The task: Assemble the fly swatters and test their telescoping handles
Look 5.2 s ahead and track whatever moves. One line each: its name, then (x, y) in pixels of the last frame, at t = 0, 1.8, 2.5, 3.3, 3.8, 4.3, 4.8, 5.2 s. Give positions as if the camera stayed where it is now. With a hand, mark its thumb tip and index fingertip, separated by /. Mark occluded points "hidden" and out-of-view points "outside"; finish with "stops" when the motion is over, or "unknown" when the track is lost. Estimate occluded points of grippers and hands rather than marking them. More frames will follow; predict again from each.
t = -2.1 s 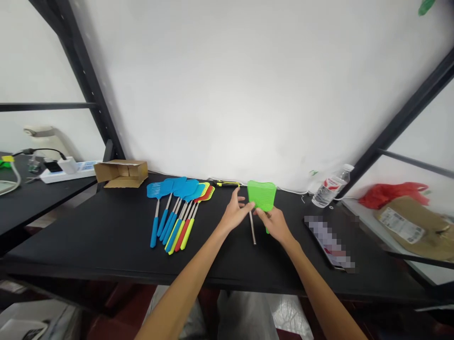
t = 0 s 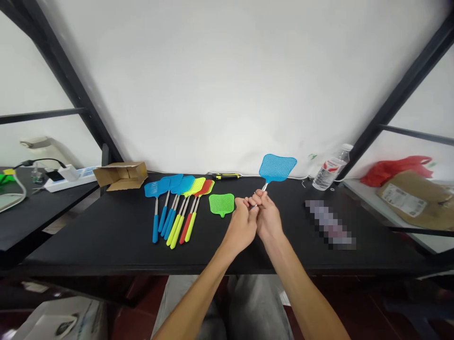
blue swatter head: (277, 168) (241, 197) (247, 188) (219, 200) stops
metal telescoping rod: (263, 191) (250, 227) (250, 221) (249, 215) (260, 210) stops
red swatter head: (206, 187) (206, 187) (206, 187) (206, 187) (206, 187) (228, 165) (286, 166) (286, 173)
metal telescoping rod: (194, 204) (194, 204) (194, 204) (194, 204) (194, 204) (214, 193) (260, 197) (294, 210)
left hand: (258, 206)/(252, 208) (216, 199)/(216, 210) (242, 192)/(238, 192) (211, 211)/(207, 211) (195, 215)/(189, 216) (210, 207)/(204, 208) (242, 217)/(246, 232) (284, 198)/(279, 198)

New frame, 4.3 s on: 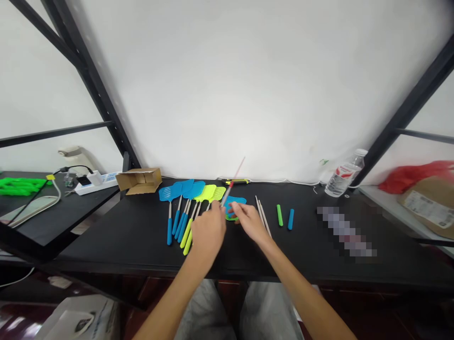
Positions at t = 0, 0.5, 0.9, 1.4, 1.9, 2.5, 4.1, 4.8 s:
red swatter head: (238, 171) (296, 171) (296, 179) (279, 173) (234, 190) (237, 199) (240, 208) (240, 208)
metal telescoping rod: (225, 197) (270, 202) (305, 216) (289, 219) (258, 245) (260, 231) hidden (269, 223)
yellow swatter head: (219, 194) (219, 194) (219, 194) (219, 194) (219, 194) (219, 194) (290, 180) (291, 180)
yellow handle grip: (188, 244) (188, 244) (188, 244) (188, 244) (188, 244) (188, 244) (257, 272) (291, 221)
metal telescoping rod: hidden (207, 210) (207, 210) (207, 210) (207, 210) (207, 210) (275, 210) (301, 213)
left hand: (221, 211)/(215, 212) (252, 222)/(257, 237) (295, 204)/(289, 204) (280, 189)/(282, 197) (247, 200)/(250, 206) (237, 204)/(230, 212) (275, 221)/(271, 238) (267, 211)/(267, 215)
right hand: (237, 202)/(232, 209) (279, 187)/(275, 197) (298, 204)/(296, 209) (285, 210)/(280, 201) (245, 208)/(244, 219) (253, 204)/(256, 209) (279, 200)/(275, 216) (286, 219)/(288, 221)

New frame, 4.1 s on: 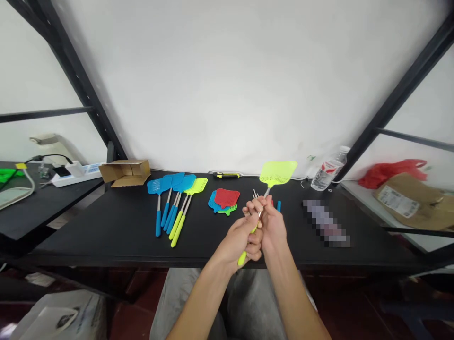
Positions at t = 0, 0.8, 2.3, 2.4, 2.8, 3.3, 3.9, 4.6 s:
yellow swatter head: (277, 173) (279, 174) (211, 189) (213, 185) (212, 189) (221, 193) stops
yellow handle grip: (243, 258) (278, 212) stops
metal telescoping rod: (263, 202) (287, 205) (243, 250) (248, 247) (254, 222) (255, 220) (258, 215) hidden
yellow swatter head: (199, 184) (199, 184) (199, 184) (199, 184) (199, 184) (199, 184) (231, 169) (264, 173)
metal telescoping rod: (187, 204) (187, 204) (187, 204) (187, 204) (187, 204) (202, 201) (223, 196) (271, 223)
left hand: (262, 211)/(257, 228) (255, 203)/(255, 207) (230, 196)/(236, 204) (226, 189)/(233, 198) (217, 192)/(217, 203) (197, 207)/(189, 208) (219, 215)/(214, 214) (232, 208)/(232, 205)
right hand: (266, 191)/(263, 207) (274, 211)/(275, 214) (227, 208)/(232, 222) (231, 208)/(237, 222) (245, 195)/(246, 202) (244, 197)/(247, 197) (220, 200)/(216, 210) (267, 205)/(263, 202)

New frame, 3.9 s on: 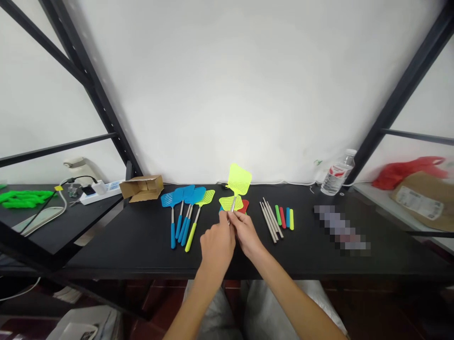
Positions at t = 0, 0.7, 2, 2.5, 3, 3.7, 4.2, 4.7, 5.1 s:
yellow swatter head: (239, 178) (271, 181) (263, 197) (220, 200) (225, 208) stops
metal telescoping rod: (233, 205) (282, 230) (286, 259) (265, 236) (265, 231) (265, 223) hidden hidden hidden
yellow swatter head: (206, 196) (206, 196) (206, 196) (206, 196) (206, 196) (222, 188) (278, 186) (281, 183) (292, 178)
yellow handle grip: (191, 237) (191, 237) (191, 237) (191, 237) (191, 237) (215, 275) (255, 240) (283, 231) (300, 228)
metal telescoping rod: (197, 214) (197, 214) (197, 214) (197, 214) (206, 214) (219, 212) (266, 214) (297, 235) (302, 206)
left hand: (230, 224)/(225, 223) (243, 217)/(243, 214) (273, 207)/(271, 218) (230, 206)/(225, 215) (222, 211)/(211, 218) (217, 226)/(212, 229) (263, 239)/(257, 261) (287, 239)/(286, 234) (274, 235)/(274, 227)
right hand: (231, 210)/(227, 219) (277, 212)/(273, 209) (269, 218)/(266, 230) (256, 210)/(252, 209) (252, 206)/(256, 205) (223, 215)/(219, 229) (271, 204)/(267, 220) (283, 219)/(285, 228) (292, 204)/(291, 211)

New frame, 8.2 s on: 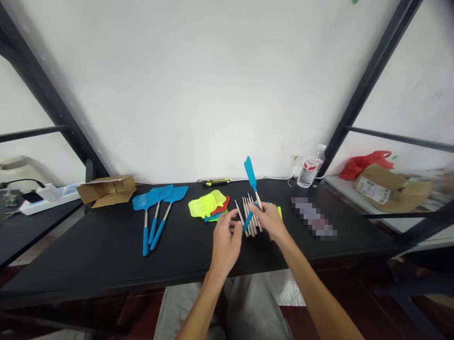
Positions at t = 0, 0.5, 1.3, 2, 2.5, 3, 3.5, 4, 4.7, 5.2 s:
blue swatter head: (242, 178) (253, 179) (180, 196) (205, 205) (205, 205) (205, 205) (205, 205) (205, 205) hidden hidden
metal telescoping rod: (254, 214) (267, 195) (234, 272) (239, 234) (243, 227) (243, 227) (243, 227) (243, 227) hidden hidden
blue swatter head: (177, 194) (177, 194) (177, 194) (177, 194) (229, 179) (267, 160) (269, 163) (235, 187) (196, 200) (207, 205)
blue handle grip: (157, 235) (157, 235) (157, 235) hidden hidden hidden (268, 216) (288, 224) stops
metal telescoping rod: (167, 212) (167, 212) (167, 212) (166, 214) (216, 206) (258, 205) (277, 194) (254, 215) (228, 254) (238, 235)
left hand: (236, 220)/(238, 211) (173, 227)/(173, 223) (192, 201)/(197, 214) (170, 221)/(161, 222) (210, 225)/(208, 222) (226, 235)/(229, 244) (240, 222)/(237, 223) (229, 218)/(228, 216) (199, 206)/(203, 219) (196, 206)/(189, 219)

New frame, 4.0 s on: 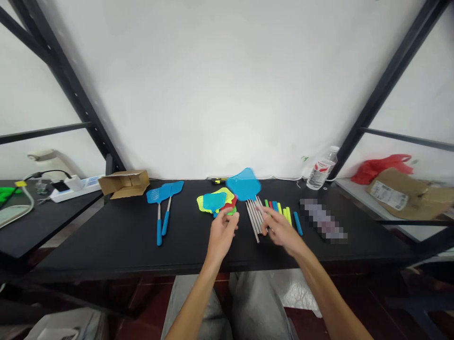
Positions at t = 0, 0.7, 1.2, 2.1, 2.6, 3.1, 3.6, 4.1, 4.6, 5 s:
blue swatter head: (244, 184) (206, 196) (216, 201) (214, 200) (214, 200) (214, 200) (214, 200) hidden hidden hidden
metal telescoping rod: (262, 212) (237, 248) (246, 232) hidden hidden hidden hidden hidden hidden hidden
blue swatter head: (175, 188) (175, 188) (175, 188) (241, 174) (245, 175) (275, 174) (271, 177) (217, 200) (213, 200) (210, 199)
blue handle grip: (165, 223) (165, 223) (165, 223) (212, 232) (250, 239) (280, 210) (282, 211) stops
metal telescoping rod: (169, 204) (169, 204) (169, 204) (231, 207) (256, 210) (287, 202) (282, 199) (248, 271) (248, 235) (249, 220)
blue fly swatter: (159, 211) (159, 211) (159, 211) (159, 211) (159, 211) (159, 211) (159, 211) (159, 211) (159, 211) (169, 208)
left hand: (239, 213)/(237, 212) (209, 201)/(213, 214) (206, 201)/(199, 213) (230, 223)/(232, 230) (248, 218)/(248, 218) (260, 207)/(259, 205) (247, 214)/(247, 211) (224, 213)/(228, 225) (208, 203)/(204, 218) (169, 220)/(164, 226)
right hand: (264, 213)/(258, 212) (223, 223)/(225, 238) (238, 209)/(240, 209) (227, 204)/(225, 212) (250, 220)/(249, 219) (278, 211)/(280, 208) (280, 204)/(276, 210) (231, 225)/(228, 240) (237, 208)/(240, 205) (224, 206)/(223, 210)

